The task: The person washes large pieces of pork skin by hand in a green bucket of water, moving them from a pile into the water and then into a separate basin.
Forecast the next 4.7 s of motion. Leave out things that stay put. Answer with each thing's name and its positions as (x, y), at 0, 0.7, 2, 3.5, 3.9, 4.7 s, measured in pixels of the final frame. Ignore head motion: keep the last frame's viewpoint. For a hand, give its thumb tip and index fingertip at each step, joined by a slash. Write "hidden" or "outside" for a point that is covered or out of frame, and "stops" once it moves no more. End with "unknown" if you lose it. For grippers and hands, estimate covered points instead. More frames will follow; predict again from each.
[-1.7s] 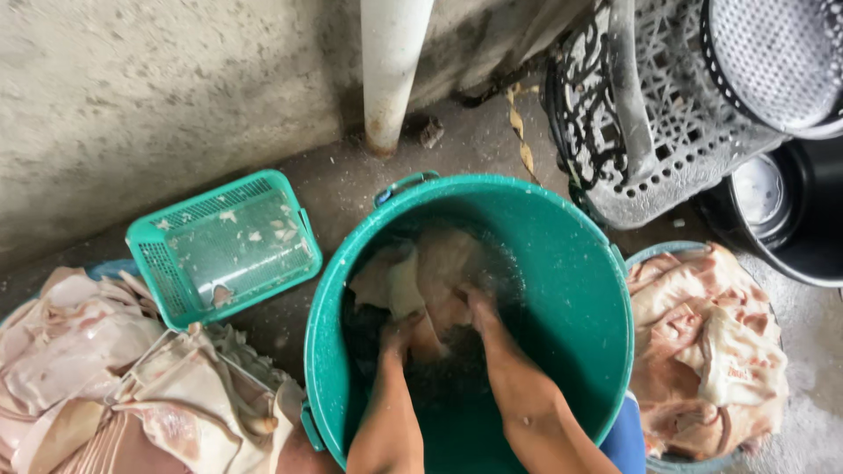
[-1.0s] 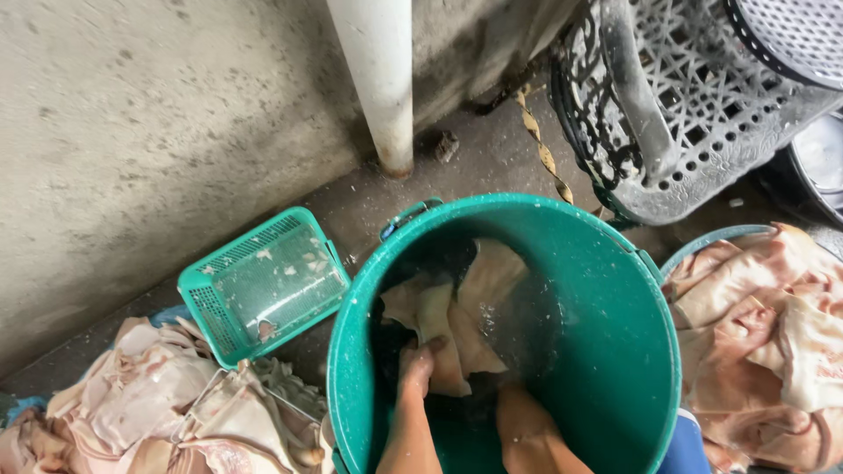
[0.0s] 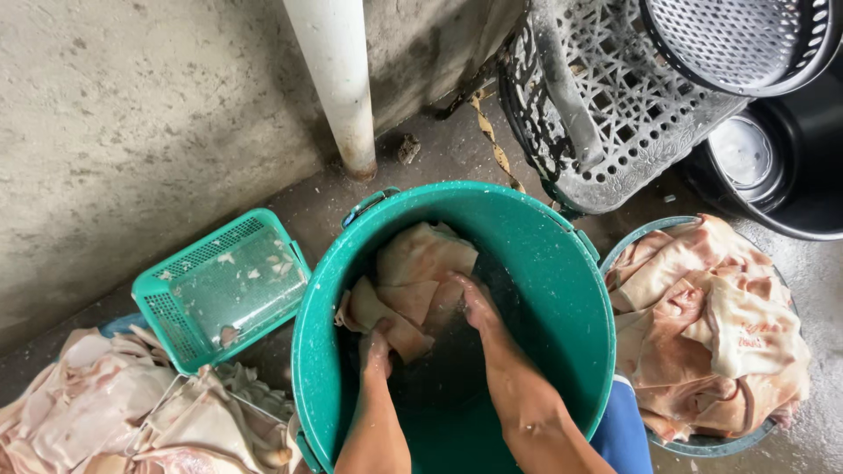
bunch of pork skin pieces: (411, 287) (405, 289) (412, 339) (464, 286) (436, 331) (449, 327)
left hand: (388, 316)/(387, 317) (377, 307)/(389, 300) (382, 312)/(384, 310) (422, 339)/(394, 284) (415, 397)/(402, 365) (406, 374)/(394, 338)
right hand: (452, 272)/(447, 271) (416, 283)/(408, 283) (442, 288)/(449, 277) (507, 325)/(518, 286) (484, 342)/(486, 316) (484, 350)/(490, 317)

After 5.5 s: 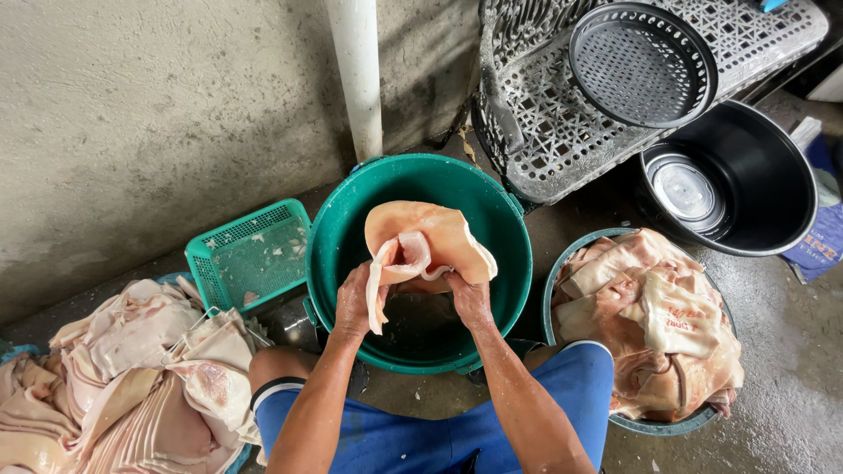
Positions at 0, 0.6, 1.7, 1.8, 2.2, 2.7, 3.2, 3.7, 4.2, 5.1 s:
bunch of pork skin pieces: (424, 250) (425, 250) (426, 221) (428, 222) (448, 253) (554, 249) (718, 305) (654, 318) (664, 316) (664, 316)
left hand: (385, 281)/(380, 263) (387, 283)/(382, 260) (399, 268)/(387, 257) (400, 272)/(386, 251) (424, 291)/(404, 259) (508, 217)/(513, 226) (710, 272)/(706, 259) (633, 306)/(620, 295) (635, 322)/(653, 307) (471, 234)/(472, 200)
right hand: (447, 275)/(447, 254) (448, 274)/(447, 254) (462, 260)/(460, 243) (460, 264)/(459, 245) (469, 275)/(476, 249) (584, 278)/(608, 258) (754, 337)/(781, 337) (675, 359)/(706, 381) (655, 337)/(683, 350) (497, 223)/(536, 188)

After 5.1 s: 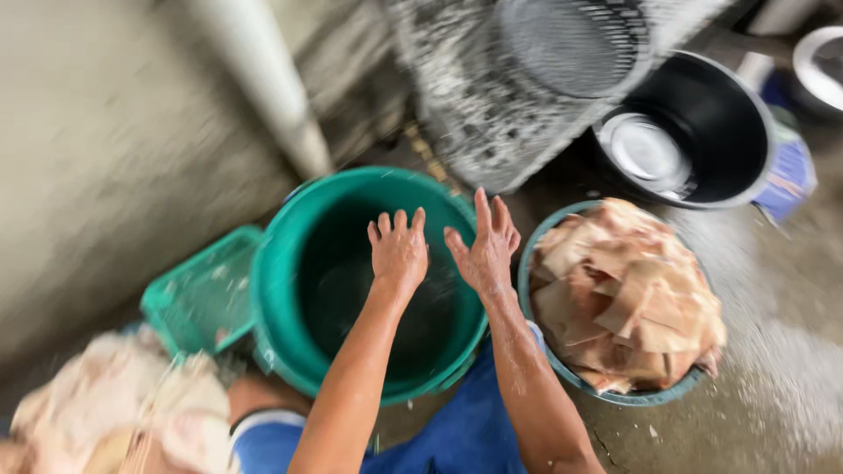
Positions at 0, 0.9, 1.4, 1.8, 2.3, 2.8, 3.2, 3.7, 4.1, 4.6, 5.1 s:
folded stack of pork skin sheets: hidden hidden (399, 292) (379, 299) (374, 314) (370, 310) (371, 326) (383, 325) (386, 325) (363, 310) (381, 308)
left hand: (422, 251)/(417, 215) (324, 304)/(325, 285) (345, 281)/(324, 284) (344, 273)/(375, 278) (361, 279)/(377, 280) (367, 298)/(356, 272) (367, 311)/(350, 301) (380, 306)/(378, 303) (380, 308)/(375, 306) (355, 315)/(353, 301) (364, 291)/(367, 280)
right hand: (446, 236)/(481, 193) (363, 313)/(382, 303) (406, 273)/(410, 257) (392, 253)/(398, 239) (374, 266)/(387, 263) (369, 311)/(354, 278) (369, 329)/(373, 313) (389, 314)/(393, 313) (396, 315)/(390, 302) (412, 270)/(418, 262) (378, 273)/(390, 275)

